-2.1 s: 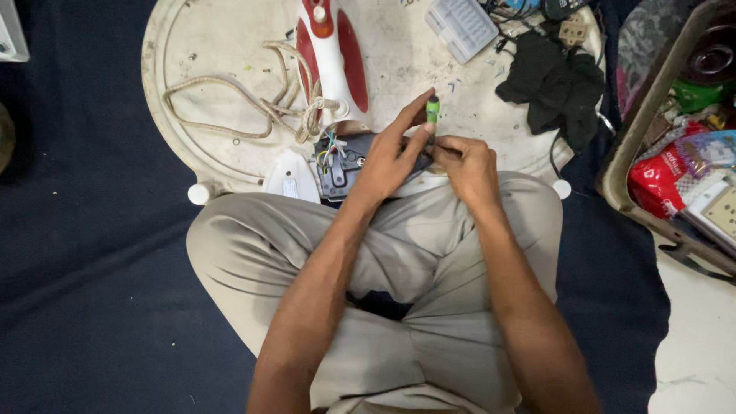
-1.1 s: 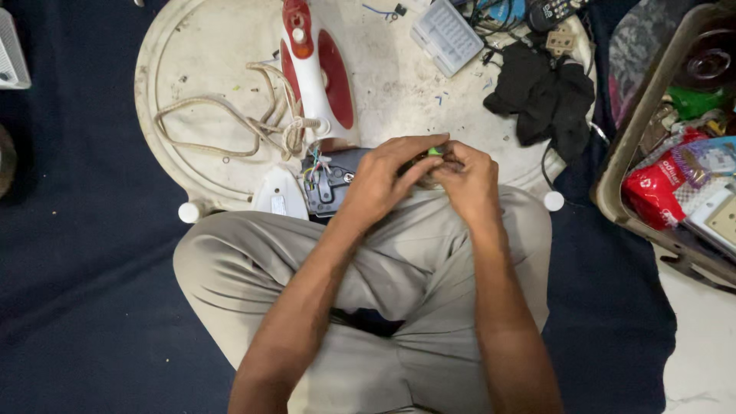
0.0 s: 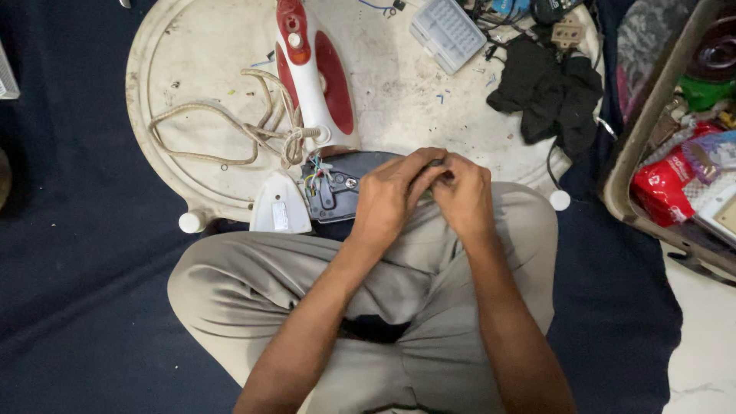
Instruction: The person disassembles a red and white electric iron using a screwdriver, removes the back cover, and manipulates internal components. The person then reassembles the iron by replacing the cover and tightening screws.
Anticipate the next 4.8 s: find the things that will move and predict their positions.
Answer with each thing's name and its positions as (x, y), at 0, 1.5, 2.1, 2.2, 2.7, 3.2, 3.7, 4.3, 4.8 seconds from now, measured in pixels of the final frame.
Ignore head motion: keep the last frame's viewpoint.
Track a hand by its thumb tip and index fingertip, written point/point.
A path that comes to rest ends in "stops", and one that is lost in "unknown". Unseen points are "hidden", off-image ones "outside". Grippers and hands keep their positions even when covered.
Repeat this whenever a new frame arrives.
green-handled screwdriver: (437, 164) (431, 165) (423, 165) (423, 164) (427, 165) (423, 185) hidden hidden hidden
left hand: (440, 169)/(438, 150) (435, 175)/(426, 156) (433, 177)/(423, 154) (433, 172)/(424, 151) (430, 188)/(416, 139) (405, 201)/(397, 154) (402, 196)/(394, 156) (400, 196)/(394, 160) (404, 200)/(394, 159)
right hand: (435, 169)/(440, 164) (430, 175)/(429, 150) (434, 170)/(435, 160) (426, 169)/(432, 164) (422, 172)/(436, 167) (412, 187)/(427, 176) (424, 194)/(428, 194) (409, 185)/(412, 182) (421, 182)/(422, 180)

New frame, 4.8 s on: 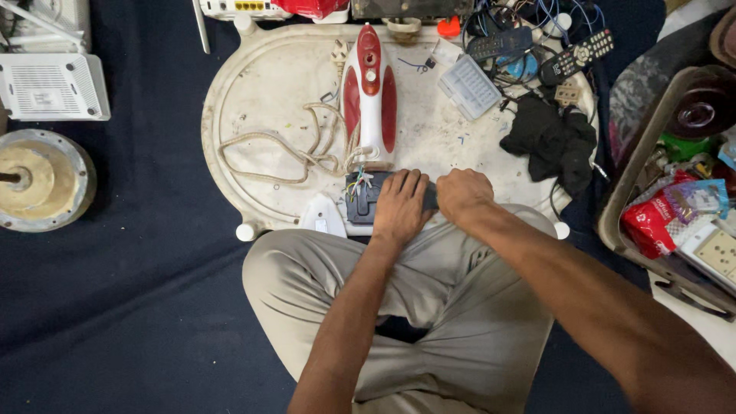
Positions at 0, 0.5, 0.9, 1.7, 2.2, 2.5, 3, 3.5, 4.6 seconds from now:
right hand: (449, 196)/(449, 195) (444, 192)/(451, 189) (444, 200)/(452, 201) (452, 188)/(454, 186) (433, 198)/(437, 195) (444, 205)/(450, 208) (453, 200)/(456, 186) (450, 189)/(452, 183) (444, 196)/(451, 192)

